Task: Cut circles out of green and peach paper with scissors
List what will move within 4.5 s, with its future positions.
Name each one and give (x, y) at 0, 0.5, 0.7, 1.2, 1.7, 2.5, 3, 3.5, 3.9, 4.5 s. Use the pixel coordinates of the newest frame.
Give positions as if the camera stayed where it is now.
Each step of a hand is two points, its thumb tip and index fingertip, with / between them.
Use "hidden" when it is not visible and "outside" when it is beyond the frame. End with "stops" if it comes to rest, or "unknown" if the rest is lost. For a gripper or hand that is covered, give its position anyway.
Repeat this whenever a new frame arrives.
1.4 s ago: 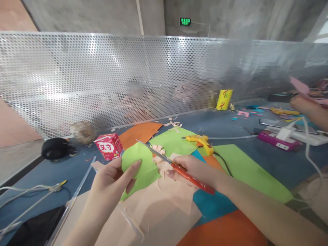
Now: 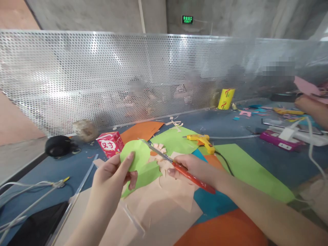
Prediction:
green paper circle: (135, 155) (137, 157) (135, 156) (136, 157) (135, 157) (136, 159) (134, 159) (134, 160) (136, 161) (136, 163)
left hand: (136, 153)/(130, 166) (137, 155)/(130, 173) (134, 153)/(128, 170) (136, 154)/(127, 172) (140, 156)/(129, 169) (143, 157)/(135, 165) (139, 155)/(131, 168) (143, 157)/(137, 158) (144, 159)/(138, 162) (145, 161)/(139, 163)

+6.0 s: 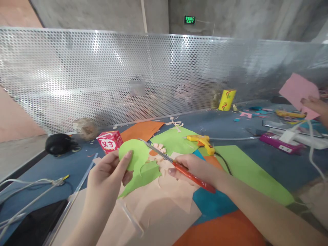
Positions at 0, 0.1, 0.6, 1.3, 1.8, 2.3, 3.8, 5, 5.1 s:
green paper circle: (134, 155) (134, 155) (137, 156) (131, 154) (135, 156) (137, 157) (135, 157) (141, 162) (141, 162)
left hand: (135, 151)/(131, 160) (134, 151)/(131, 160) (139, 153)/(133, 159) (135, 152)/(130, 153) (138, 153)/(133, 157) (143, 154)/(139, 153) (136, 151)/(134, 152) (138, 153)/(139, 159) (139, 153)/(140, 160)
right hand: (166, 173)/(181, 176) (166, 174)/(181, 176) (165, 176)/(182, 176) (166, 176)/(180, 176) (164, 174)/(179, 179) (164, 173)/(178, 177) (163, 167)/(180, 169) (168, 175)/(180, 176) (168, 175)/(179, 176)

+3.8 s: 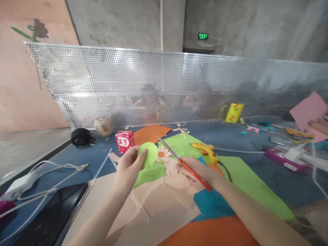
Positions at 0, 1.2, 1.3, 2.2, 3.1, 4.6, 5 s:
green paper circle: (148, 154) (152, 159) (152, 159) (149, 155) (149, 157) (147, 157) (148, 152)
left hand: (150, 148)/(147, 150) (151, 151)/(151, 156) (151, 151)/(151, 157) (148, 147)/(145, 148) (148, 149)/(147, 148) (146, 149)/(143, 149) (146, 149)/(141, 147)
right hand: (170, 166)/(185, 171) (173, 174)/(184, 177) (173, 174)/(183, 177) (171, 173)/(187, 177) (171, 175)/(188, 176) (171, 170)/(187, 173) (172, 167)/(184, 174)

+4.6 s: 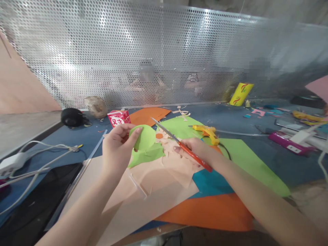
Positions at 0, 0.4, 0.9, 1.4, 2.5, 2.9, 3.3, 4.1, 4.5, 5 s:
green paper circle: (143, 137) (144, 132) (147, 134) (149, 128) stops
left hand: (141, 129)/(138, 129) (141, 129)/(136, 127) (145, 128)/(138, 133) (153, 136)/(145, 136) (154, 137)/(144, 139) (153, 136)/(143, 139) (153, 137)/(143, 139) (153, 138)/(145, 140) stops

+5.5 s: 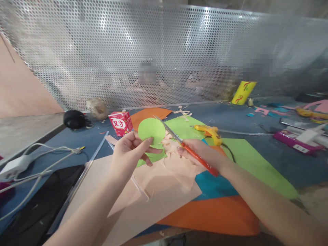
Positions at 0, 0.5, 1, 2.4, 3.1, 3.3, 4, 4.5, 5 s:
green paper circle: (152, 131) (150, 130) (144, 127) (171, 133) (171, 133) (171, 133) (171, 133) (174, 132) (176, 132)
scissors with red and yellow handles: (183, 144) (183, 143) (183, 143) (185, 126) (185, 125) (186, 123) (184, 126) stops
green paper scrap with cut-outs: (153, 157) (153, 157) (153, 157) (153, 155) (153, 153) (152, 142) (150, 145) (129, 147) (129, 147)
peach paper flower with orange center: (167, 138) (167, 138) (167, 138) (167, 138) (167, 138) (167, 138) (167, 138) (166, 131) hidden
left hand: (155, 138)/(147, 140) (153, 137)/(145, 140) (146, 133)/(137, 135) (153, 146)/(147, 139) (145, 146)/(143, 141) (146, 134)/(144, 129) (155, 124)/(154, 119) (159, 136)/(157, 131) unknown
right hand: (172, 151)/(186, 156) (171, 149)/(185, 156) (171, 148)/(184, 156) (176, 131)/(175, 129) (179, 126)/(179, 124) (179, 126)/(179, 125) (178, 128)/(177, 126) unknown

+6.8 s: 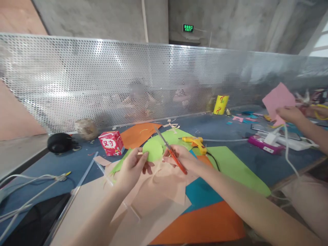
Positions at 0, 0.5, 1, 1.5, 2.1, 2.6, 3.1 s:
green paper circle: (155, 150) (162, 159) (162, 161) (157, 157) (158, 159) (131, 145) (122, 149)
scissors with red and yellow handles: (169, 148) (174, 146) (171, 151) (176, 147) (182, 141) (175, 153) (174, 163)
peach paper flower with orange center: (141, 153) (151, 148) (152, 151) stops
left hand: (152, 151)/(146, 154) (158, 170)/(159, 152) (162, 167)/(160, 157) (158, 156)/(155, 159) (163, 162)/(160, 161) (142, 145)/(139, 147) (138, 146)/(132, 143)
right hand: (161, 160)/(166, 156) (164, 158)/(169, 152) (161, 165)/(166, 157) (160, 161)/(168, 153) (164, 157)/(170, 152) (163, 166)/(175, 159) (165, 176)/(173, 170)

